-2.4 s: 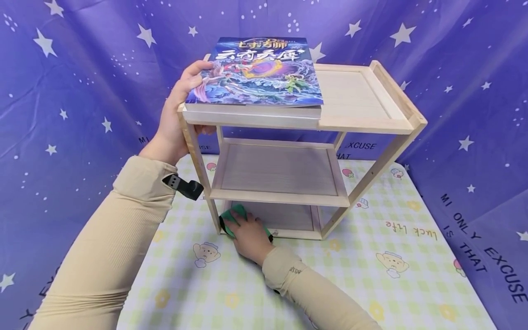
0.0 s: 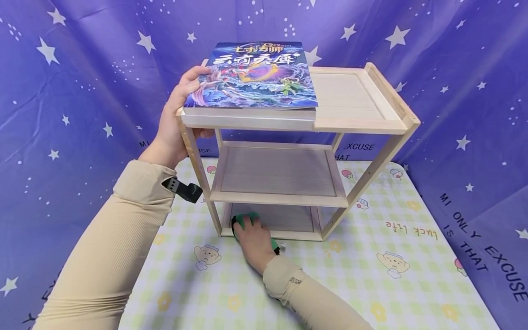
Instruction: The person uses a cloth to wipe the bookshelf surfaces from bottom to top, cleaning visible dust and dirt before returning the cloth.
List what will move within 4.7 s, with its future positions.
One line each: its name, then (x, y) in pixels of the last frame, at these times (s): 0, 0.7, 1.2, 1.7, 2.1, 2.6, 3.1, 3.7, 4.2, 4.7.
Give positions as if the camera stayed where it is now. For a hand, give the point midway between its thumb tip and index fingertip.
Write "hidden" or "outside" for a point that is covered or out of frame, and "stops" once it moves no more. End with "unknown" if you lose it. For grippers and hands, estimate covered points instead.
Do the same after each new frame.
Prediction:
green cloth with black trim: (248, 225) (255, 226) (260, 227) (267, 227) (276, 228) (277, 228) (286, 228) (292, 229) (299, 230) (303, 230)
right hand: (248, 232) (254, 231) (260, 232) (266, 233) (277, 233) (278, 234) (287, 233) (295, 234) (301, 235) (306, 235)

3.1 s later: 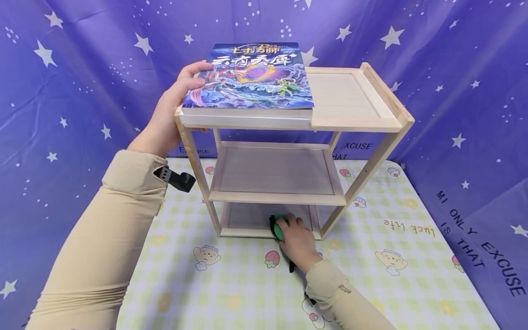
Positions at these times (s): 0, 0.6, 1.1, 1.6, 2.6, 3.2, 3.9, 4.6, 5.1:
green cloth with black trim: (285, 227) (291, 228) (298, 229) (302, 229) (308, 230) (308, 231) (307, 234) (303, 233) (297, 235)
right hand: (286, 232) (294, 233) (299, 234) (304, 234) (311, 234) (312, 235) (312, 237) (305, 235) (301, 239)

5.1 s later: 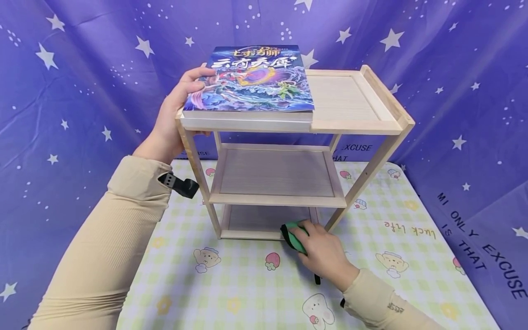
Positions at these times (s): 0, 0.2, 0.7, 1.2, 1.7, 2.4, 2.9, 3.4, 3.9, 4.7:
green cloth with black trim: (297, 237) (295, 238) (288, 239) (282, 235) (284, 225) (298, 177) (294, 175) (294, 177) (295, 178) (316, 177)
right hand: (301, 241) (299, 243) (291, 247) (289, 244) (291, 233) (301, 180) (293, 175) (292, 181) (296, 181) (316, 178)

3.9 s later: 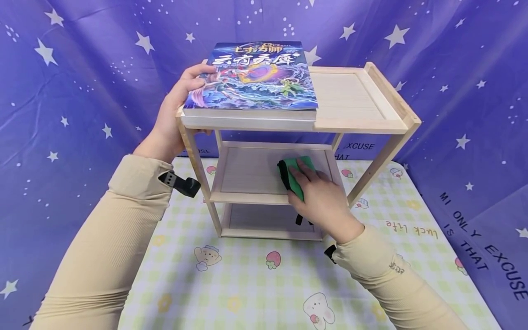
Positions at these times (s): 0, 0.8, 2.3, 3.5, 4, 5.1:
green cloth with black trim: (297, 177) (318, 176) (294, 177) (262, 177) (252, 179) (241, 185)
right hand: (298, 180) (318, 177) (293, 180) (257, 181) (247, 186) (238, 194)

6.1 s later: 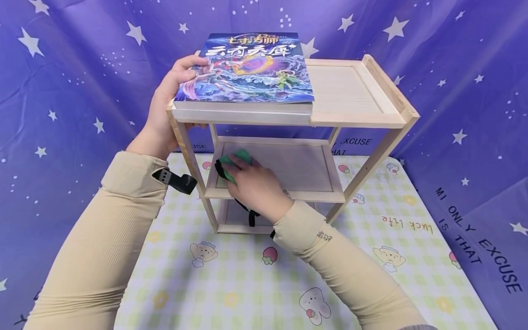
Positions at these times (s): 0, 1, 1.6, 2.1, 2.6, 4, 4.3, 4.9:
green cloth with black trim: (234, 166) (235, 157) (237, 148) (237, 147) (238, 147) (255, 148) (260, 147) (271, 146)
right hand: (231, 172) (230, 162) (232, 151) (232, 148) (234, 148) (253, 147) (259, 147) (273, 144)

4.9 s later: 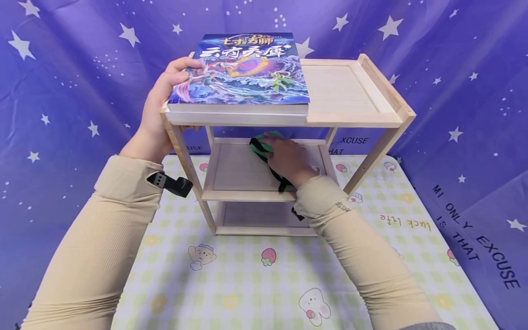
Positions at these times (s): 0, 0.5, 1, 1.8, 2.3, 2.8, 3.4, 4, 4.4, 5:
green cloth with black trim: (267, 147) (274, 145) (281, 144) (299, 141) (300, 141) (300, 141) (300, 141) (297, 141) (296, 141) (282, 147)
right hand: (270, 145) (277, 142) (283, 139) (306, 139) (307, 139) (308, 141) (305, 137) (298, 137) (297, 139) (281, 145)

